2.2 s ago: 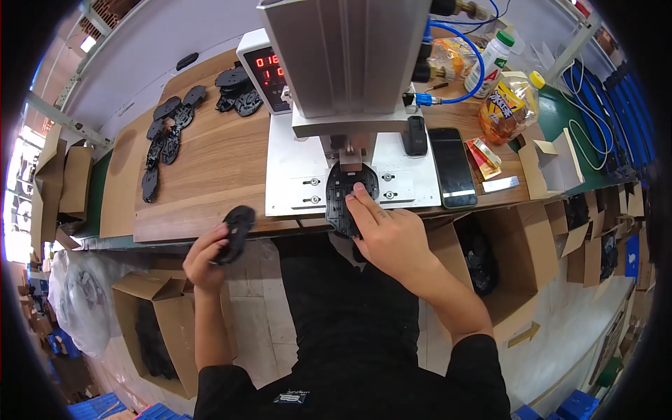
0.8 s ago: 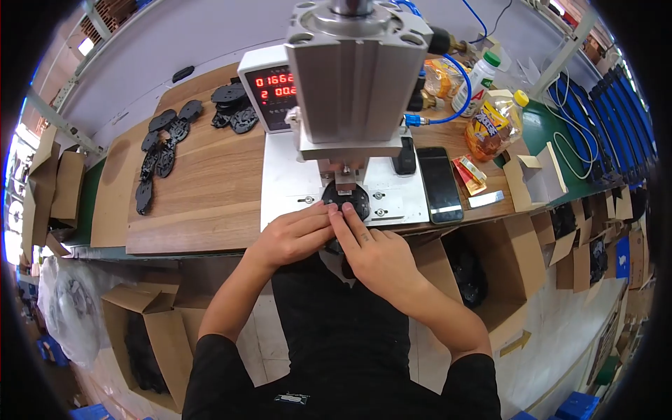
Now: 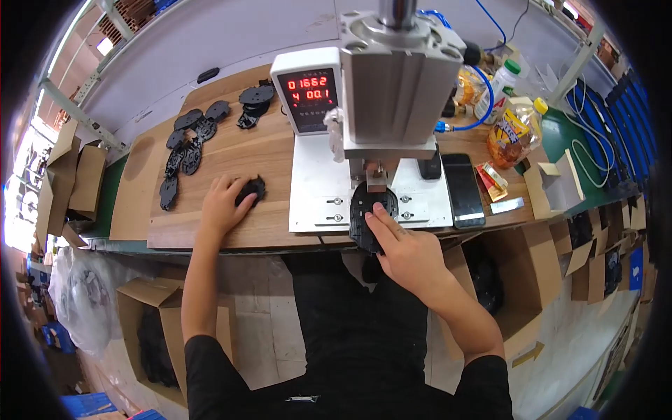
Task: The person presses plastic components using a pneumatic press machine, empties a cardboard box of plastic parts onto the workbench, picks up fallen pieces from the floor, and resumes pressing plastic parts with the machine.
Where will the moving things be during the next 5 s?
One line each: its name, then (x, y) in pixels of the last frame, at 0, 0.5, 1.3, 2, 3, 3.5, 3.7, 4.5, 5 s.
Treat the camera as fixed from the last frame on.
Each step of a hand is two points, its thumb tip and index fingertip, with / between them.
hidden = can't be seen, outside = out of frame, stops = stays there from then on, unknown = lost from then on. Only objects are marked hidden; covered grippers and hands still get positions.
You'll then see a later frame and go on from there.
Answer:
black oval plastic part: (249, 192) (234, 231) (376, 215) (375, 215) (371, 215) (372, 217) (397, 229) hidden hidden
black oval plastic part: (249, 118) (249, 118) (249, 118) (249, 118) (252, 217) (249, 237) (337, 234) (371, 219) (372, 220)
left hand: (247, 195)/(247, 178) (224, 251)/(220, 239) (358, 231)/(368, 223) (356, 231)/(364, 223) (262, 249)/(256, 224) (245, 249)/(249, 238) (322, 249)/(333, 241) (356, 231)/(373, 224) (356, 235)/(368, 222)
right hand: (383, 247)/(372, 220) (383, 245)/(375, 221) (476, 323)/(485, 312) (383, 250)/(371, 215) (383, 242)/(374, 218) (379, 245)/(373, 221) (398, 252)/(402, 223) (415, 265)/(422, 237) (382, 253)/(371, 210)

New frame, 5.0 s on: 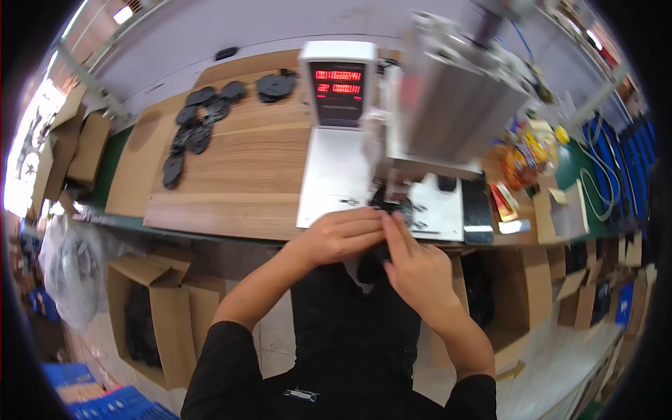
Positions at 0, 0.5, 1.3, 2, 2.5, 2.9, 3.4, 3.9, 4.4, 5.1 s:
black oval plastic part: (386, 226) (379, 223) (389, 222) (494, 297) hidden hidden hidden hidden hidden hidden
black oval plastic part: (173, 170) (171, 167) (246, 212) (385, 221) (395, 220) (395, 222) (387, 224) (386, 222) (385, 222) (483, 277)
black oval plastic part: (275, 85) (275, 85) (275, 85) (275, 85) (275, 85) (275, 85) (275, 85) (276, 99) (267, 143) (241, 175)
black oval plastic part: hidden hidden hidden hidden hidden hidden hidden (273, 97) (261, 147) (287, 165)
black oval plastic part: hidden hidden hidden hidden hidden hidden hidden (277, 103) (266, 155) (285, 170)
left hand: (368, 239)/(384, 228) (184, 178)/(175, 165) (242, 240)/(242, 216) (377, 248)/(389, 247) (389, 248)/(405, 239) (382, 251)/(400, 242) (327, 210)/(334, 203) (277, 123)/(273, 110) (261, 142)/(237, 138) (239, 182)/(229, 167)
right hand: (392, 260)/(389, 216) (395, 262)/(390, 223) (390, 263)/(390, 227) (489, 317)/(506, 305) (437, 279)/(449, 257) (404, 263)/(402, 224) (401, 253)/(390, 225) (402, 259)/(389, 227) (399, 254)/(390, 225) (474, 287)/(491, 268)

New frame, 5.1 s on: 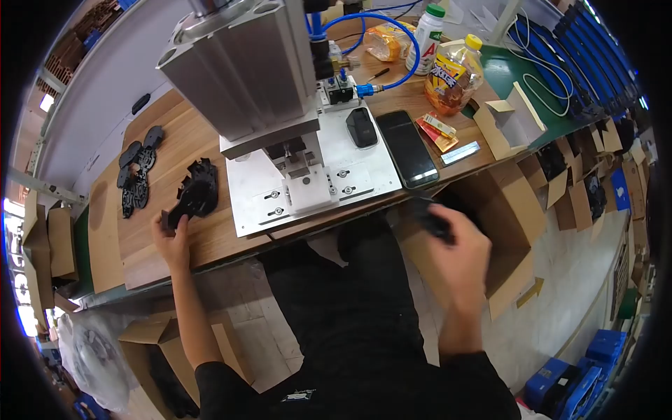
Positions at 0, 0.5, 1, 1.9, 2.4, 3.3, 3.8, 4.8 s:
black oval plastic part: (181, 211) (307, 204) (311, 203) (309, 202) (307, 203) (467, 220) hidden hidden
black oval plastic part: (200, 189) (200, 189) (200, 189) (186, 204) (211, 232) (299, 203) (303, 203) (291, 207)
black oval plastic part: (205, 193) (205, 193) (205, 193) (205, 193) (205, 193) (205, 193) (205, 193) (198, 236)
left hand: (181, 218)/(168, 209) (312, 229)/(313, 225) (299, 227)/(310, 222) (209, 224)/(199, 209) (222, 263)/(216, 237) (297, 221)/(309, 207) (299, 219)/(312, 207) (218, 250)/(204, 231)
right hand: (430, 232)/(439, 206) (417, 260)/(428, 234) (339, 243)/(322, 200) (336, 231)/(316, 205) (331, 223)/(320, 206) (471, 254)/(484, 229) (376, 240)/(372, 208) (339, 234)/(314, 205)

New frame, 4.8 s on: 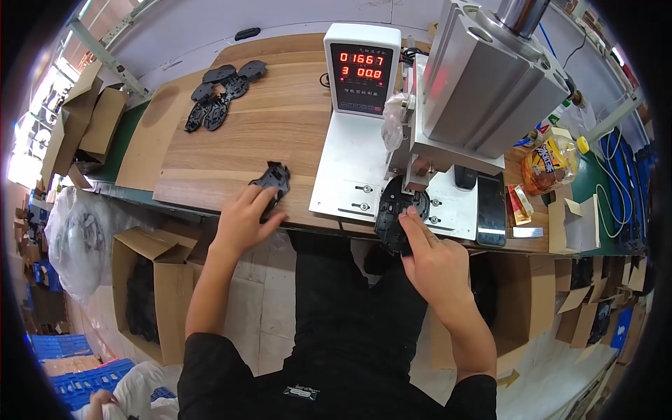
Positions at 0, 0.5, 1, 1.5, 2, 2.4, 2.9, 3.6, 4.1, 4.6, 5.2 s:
black oval plastic part: (401, 215) (406, 216) (431, 234) hidden hidden hidden hidden hidden hidden hidden hidden
black oval plastic part: (270, 189) (276, 218) (360, 225) (413, 215) (410, 215) (399, 211) (395, 208) (410, 213) (501, 295) hidden hidden
black oval plastic part: (215, 114) (215, 114) (215, 114) (215, 114) (215, 114) (215, 114) (231, 172) (254, 217) (402, 215) stops
left hand: (280, 212)/(275, 187) (266, 237)/(276, 220) (331, 236)/(346, 229) (383, 226)/(404, 222) (379, 228)/(399, 221) (285, 141)/(285, 122) (230, 181)/(232, 164) (255, 223)/(258, 211) (383, 221)/(404, 215) (379, 224)/(408, 217) (255, 134)/(253, 116)
right hand: (409, 255)/(406, 220) (410, 254)/(409, 221) (423, 262)/(428, 230) (488, 327)/(504, 310) (406, 257)/(403, 218) (408, 251)/(399, 214) (407, 246)/(397, 216) (406, 241)/(404, 220) (486, 315)/(502, 300) (431, 270)/(442, 242) (416, 242)/(409, 220)

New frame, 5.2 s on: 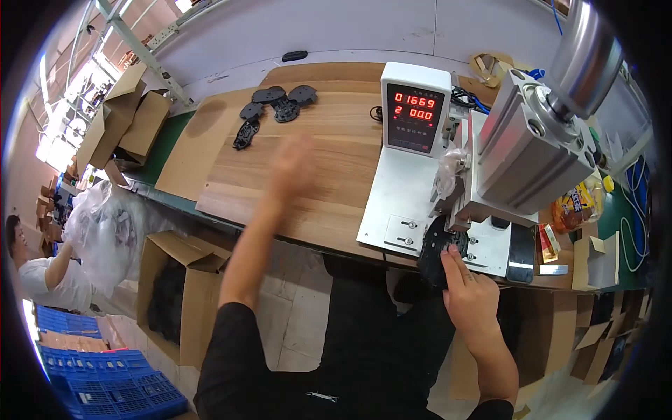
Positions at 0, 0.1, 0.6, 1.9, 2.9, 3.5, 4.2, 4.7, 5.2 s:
black oval plastic part: (246, 134) (249, 131) (280, 206) (442, 250) (443, 252) (444, 253) (443, 251) (522, 328) hidden
black oval plastic part: (287, 110) (287, 110) (287, 110) (287, 110) (287, 110) (292, 171) (352, 255) (445, 251) (442, 252)
left hand: (308, 161)/(308, 144) (258, 147)/(247, 125) (292, 228)/(297, 207) (437, 260)/(455, 255) (391, 241)/(399, 231) (294, 182)/(288, 167) (342, 267)/(340, 261) (428, 262)/(434, 259) (425, 260)/(434, 256)
right hand: (453, 277)/(449, 256) (452, 276)/(448, 256) (453, 278)/(448, 257) (499, 361)/(512, 352) (449, 287)/(444, 256) (447, 286)/(442, 258) (446, 279)/(446, 261) (515, 359)/(531, 347) (458, 298)/(467, 273)

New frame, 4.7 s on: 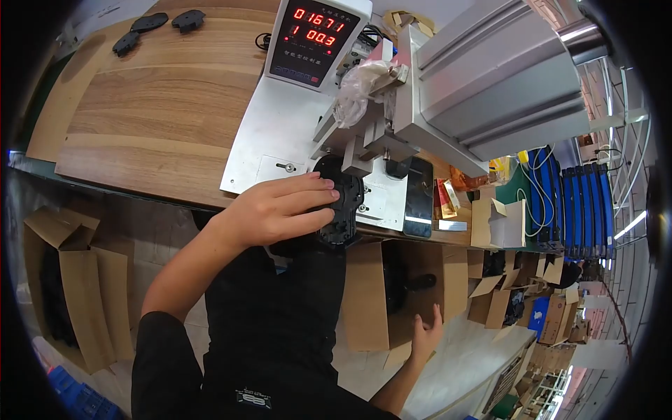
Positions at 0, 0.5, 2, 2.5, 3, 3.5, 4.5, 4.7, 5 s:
black oval plastic part: (338, 202) (334, 203) (332, 201) (397, 266) hidden hidden hidden hidden hidden
black oval plastic part: (188, 20) (188, 20) (178, 121) (290, 209) (343, 207) (339, 204) (332, 199) stops
black oval plastic part: (126, 43) (126, 43) (126, 43) (126, 43) (126, 43) (126, 43) (127, 41) (134, 52) (152, 105)
left hand: (315, 215)/(323, 211) (310, 213)/(323, 207) (187, 135)/(180, 101) (272, 227)/(276, 223) (327, 221)/(334, 218) (309, 215)/(321, 215) (133, 59)/(128, 40) (135, 68)/(135, 49) (144, 92)/(153, 70)
right hand: (419, 312)/(434, 301) (355, 258)/(365, 228) (331, 247)/(330, 209) (389, 282)/(405, 258) (374, 324)/(386, 310) (356, 261)/(368, 227) (334, 246)/(329, 205) stops

